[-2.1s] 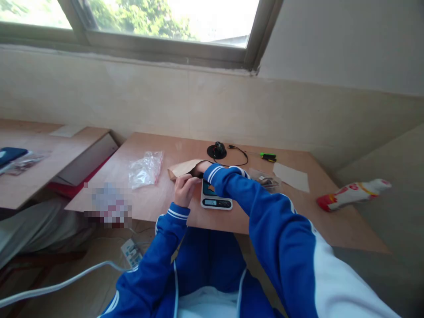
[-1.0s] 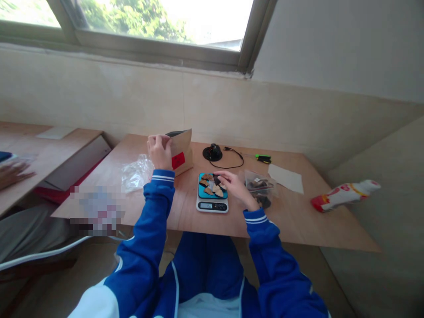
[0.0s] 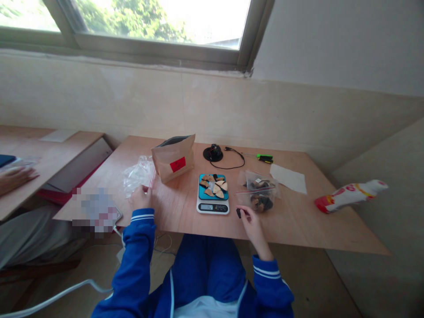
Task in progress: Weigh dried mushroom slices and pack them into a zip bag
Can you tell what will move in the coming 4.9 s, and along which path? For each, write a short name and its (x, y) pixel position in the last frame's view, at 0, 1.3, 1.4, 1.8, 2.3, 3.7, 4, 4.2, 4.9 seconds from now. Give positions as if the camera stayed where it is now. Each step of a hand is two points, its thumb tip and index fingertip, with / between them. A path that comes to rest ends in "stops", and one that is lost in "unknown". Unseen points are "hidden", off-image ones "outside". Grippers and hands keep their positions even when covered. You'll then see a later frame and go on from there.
clear zip bag: (139, 179) (197, 196) (197, 197) (198, 199) (195, 196) (198, 191) (202, 189) (204, 190) (206, 190)
left hand: (149, 189)/(149, 191) (209, 214)/(210, 221) (209, 214)/(210, 221) (210, 214)/(209, 223) (186, 203)/(182, 217) (193, 183)/(191, 194) (197, 180)/(196, 190) (198, 179)/(202, 183) (201, 177)/(201, 186)
right hand: (241, 210)/(236, 207) (209, 217)/(201, 204) (210, 216)/(201, 205) (209, 217)/(209, 215) (223, 189)/(219, 186) (214, 165)/(212, 166) (220, 152)/(211, 153) (210, 158)/(201, 166) (197, 171)/(194, 178)

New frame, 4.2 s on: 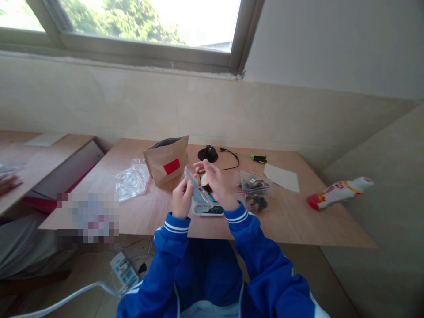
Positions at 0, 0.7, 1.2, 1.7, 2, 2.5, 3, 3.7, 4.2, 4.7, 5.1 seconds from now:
clear zip bag: (198, 193) (201, 193) (184, 185) (184, 187) (184, 188) (195, 191) (195, 193) (194, 189) stops
pile of dried mushroom slices: (206, 181) (207, 187) (208, 189) (203, 190) (202, 187) (194, 180) (195, 189) (194, 187) (193, 187) stops
left hand: (192, 181)/(197, 185) (195, 179)/(196, 188) (174, 178)/(177, 189) (176, 180)/(177, 191) (176, 179)/(177, 192) (185, 180)/(187, 192) (183, 179)/(185, 191) (184, 180)/(185, 192) (184, 180)/(186, 193) (178, 181)/(180, 194) (181, 182)/(183, 195)
right hand: (204, 160)/(195, 168) (192, 173)/(188, 180) (212, 181)/(205, 176) (199, 192)/(198, 185) (205, 185)/(202, 184) (199, 176)/(196, 175) (190, 183)/(186, 180) (189, 169)/(184, 168) (196, 161)/(191, 161) (210, 181)/(211, 179) (205, 174)/(204, 170)

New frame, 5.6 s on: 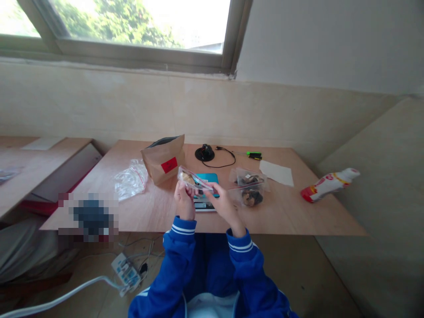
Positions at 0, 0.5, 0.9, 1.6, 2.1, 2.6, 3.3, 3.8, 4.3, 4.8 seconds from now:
clear zip bag: (195, 185) (207, 189) (203, 195) (208, 195) (208, 196) (203, 199) stops
pile of dried mushroom slices: (193, 184) (205, 192) (201, 199) (205, 198) (204, 198) (202, 202) (204, 202) (201, 204) stops
left hand: (184, 180)/(187, 191) (187, 183)/(192, 182) (180, 183)/(182, 184) (186, 187)/(186, 186) (182, 187)/(183, 186) (181, 188)/(181, 187) (184, 191)/(183, 191) (193, 193)/(192, 192) stops
right hand: (204, 191)/(202, 185) (226, 184)/(221, 184) (221, 188)/(216, 188) (237, 185)/(231, 184) (236, 185)/(230, 185) (226, 191)/(223, 191) (219, 188)/(218, 193) (200, 193)/(198, 191) (197, 191)/(194, 192) (198, 190)/(197, 192)

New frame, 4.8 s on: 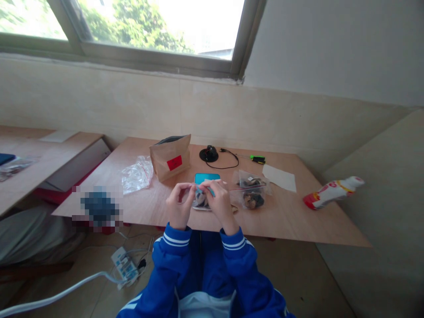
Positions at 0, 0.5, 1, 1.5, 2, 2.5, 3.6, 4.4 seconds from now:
clear zip bag: (204, 196) (206, 196) (206, 196) (206, 198) (213, 197) (257, 192) stops
pile of dried mushroom slices: (201, 199) (204, 199) (205, 200) (207, 202) (216, 202) (255, 195) stops
left hand: (196, 189)/(194, 188) (198, 189)/(197, 189) (196, 190)/(195, 190) (188, 186)/(192, 191) (189, 185)/(197, 191) (180, 187)/(188, 196) (171, 170)/(174, 168) (174, 152)/(175, 148)
right hand: (202, 187)/(200, 189) (204, 188)/(202, 189) (211, 188)/(207, 192) (220, 190)/(215, 193) (228, 190)/(223, 195) (270, 191)/(278, 188) (240, 212)/(232, 209) (209, 174)/(202, 168)

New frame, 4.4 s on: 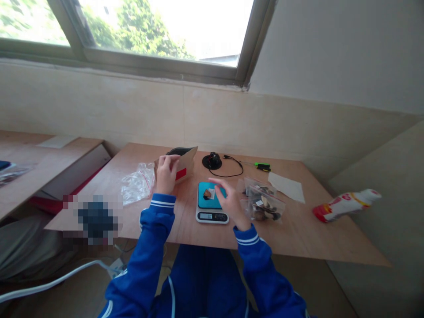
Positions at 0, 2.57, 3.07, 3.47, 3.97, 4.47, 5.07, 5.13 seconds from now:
brown paper pouch with red label: (178, 166) (181, 183) (180, 182) (175, 185) (178, 184) (184, 175) stops
handful of dried mushroom slices: hidden hidden hidden (185, 180) (188, 180) (217, 162) (218, 193) (217, 195)
left hand: (177, 162)/(179, 158) (188, 199)/(190, 199) (186, 198)/(187, 196) (190, 194)/(184, 184) (189, 190)/(177, 178) (178, 174)/(176, 167) stops

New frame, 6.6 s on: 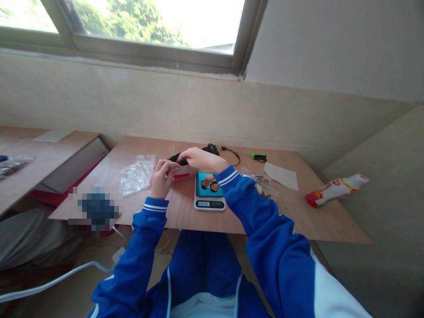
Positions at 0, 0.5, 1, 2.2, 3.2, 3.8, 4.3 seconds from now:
brown paper pouch with red label: (180, 168) (175, 168) (171, 168) (177, 157) stops
left hand: (176, 168)/(179, 167) (179, 178)/(185, 179) (177, 176)/(175, 173) (169, 151)/(164, 143) stops

